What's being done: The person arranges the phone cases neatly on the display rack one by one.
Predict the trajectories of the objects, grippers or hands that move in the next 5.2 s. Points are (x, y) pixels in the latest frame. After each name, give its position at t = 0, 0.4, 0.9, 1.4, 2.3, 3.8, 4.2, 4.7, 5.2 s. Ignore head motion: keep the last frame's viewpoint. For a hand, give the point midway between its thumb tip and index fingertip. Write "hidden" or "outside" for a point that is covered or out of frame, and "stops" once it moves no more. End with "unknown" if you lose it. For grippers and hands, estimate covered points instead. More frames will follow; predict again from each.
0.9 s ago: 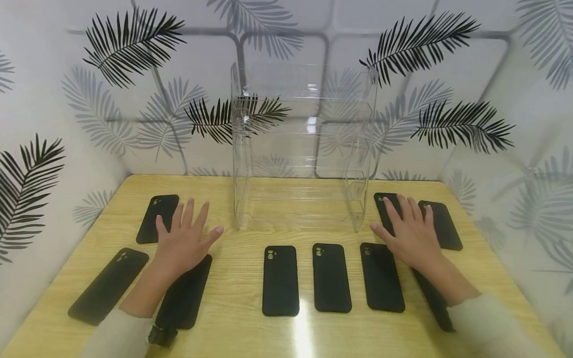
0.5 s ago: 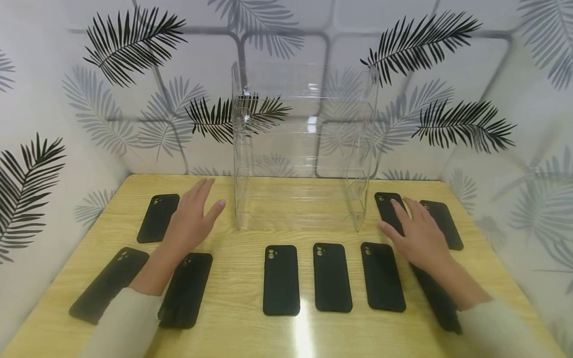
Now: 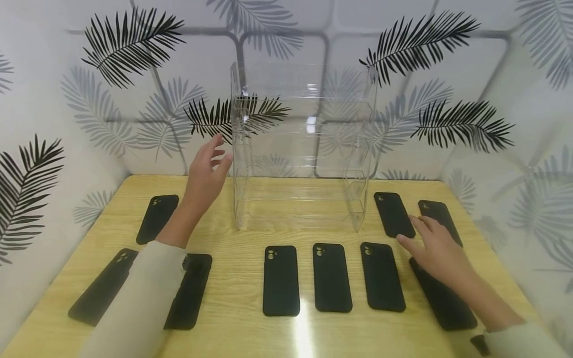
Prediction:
black phone case: (443, 293) (443, 293) (443, 293) (441, 293) (413, 221) (349, 87) (341, 81) (335, 95) (335, 97)
left hand: (234, 148) (240, 129) (242, 123) (240, 125) (240, 126) stops
right hand: (395, 221) (407, 242) (405, 257) (406, 258) (390, 192) (340, 66) (333, 62) (325, 77) (327, 79)

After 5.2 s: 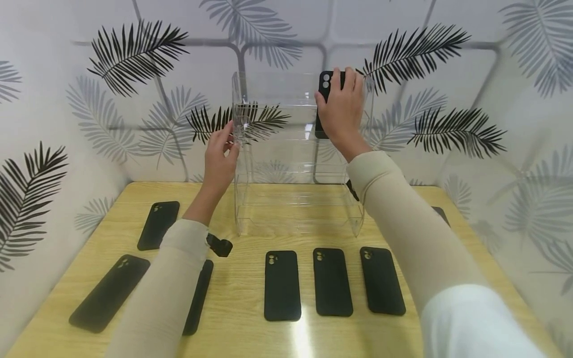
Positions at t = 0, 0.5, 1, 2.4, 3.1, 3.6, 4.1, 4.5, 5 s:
black phone case: (438, 229) (438, 229) (438, 229) (438, 229) (439, 227) (436, 206) (423, 179) (400, 158) (352, 131)
right hand: (325, 87) (340, 94) (387, 125) (414, 206) (417, 204) (416, 183) (406, 156) (385, 136) (339, 111)

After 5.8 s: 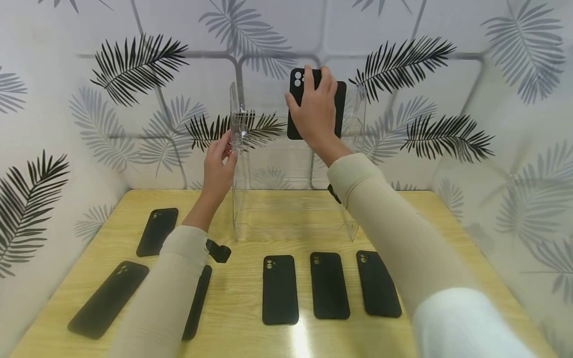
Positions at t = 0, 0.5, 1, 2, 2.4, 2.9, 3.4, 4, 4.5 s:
right hand: (298, 87) (292, 87) (289, 89) (295, 99) (318, 116) (362, 148) (379, 169) (370, 196) (368, 205)

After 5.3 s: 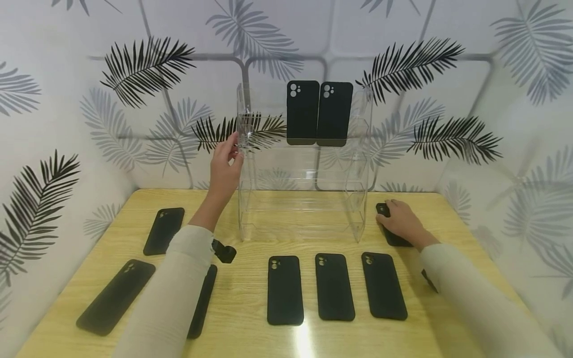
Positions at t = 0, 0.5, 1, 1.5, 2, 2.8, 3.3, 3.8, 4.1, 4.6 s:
black phone case: (395, 225) (395, 221) (398, 208) (398, 188) (373, 168) (315, 121) (289, 100) (275, 99) (270, 104) (267, 111)
right hand: (376, 205) (378, 200) (382, 188) (385, 168) (362, 147) (304, 103) (282, 83) (269, 84) (263, 87) (260, 95)

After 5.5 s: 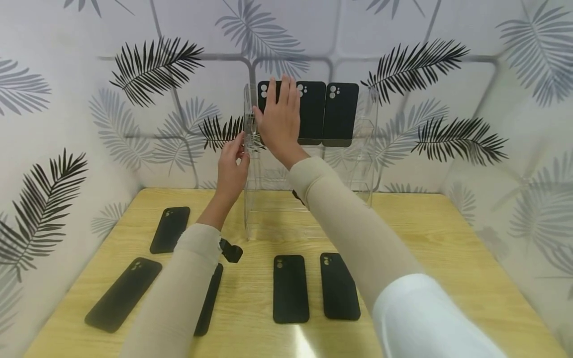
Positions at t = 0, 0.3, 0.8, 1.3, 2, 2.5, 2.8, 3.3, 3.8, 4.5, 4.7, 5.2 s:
black phone case: (390, 288) (390, 288) (390, 288) (390, 288) (390, 288) (390, 288) (390, 288) (392, 287) (393, 286) (386, 245) (385, 226) (373, 177)
right hand: (268, 100) (271, 110) (294, 146) (329, 185) (366, 227) (370, 251) (369, 254) (367, 255) (367, 255) (367, 218) (366, 200) (359, 156)

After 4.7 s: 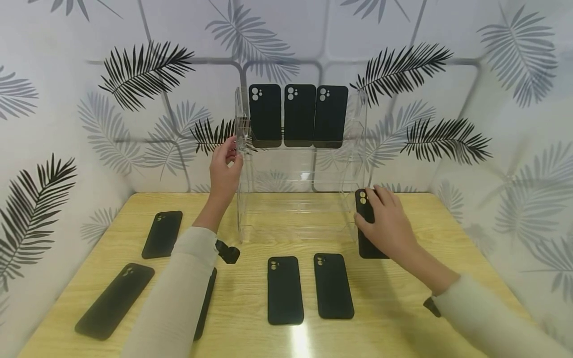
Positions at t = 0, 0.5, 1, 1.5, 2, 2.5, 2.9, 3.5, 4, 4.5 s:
black phone case: (373, 224) (361, 176) (347, 148) (340, 133) (332, 139) (331, 140) (330, 147) stops
right hand: (357, 200) (349, 157) (335, 131) (329, 118) (322, 125) (321, 127) (322, 129) (324, 140) (326, 185) (324, 228)

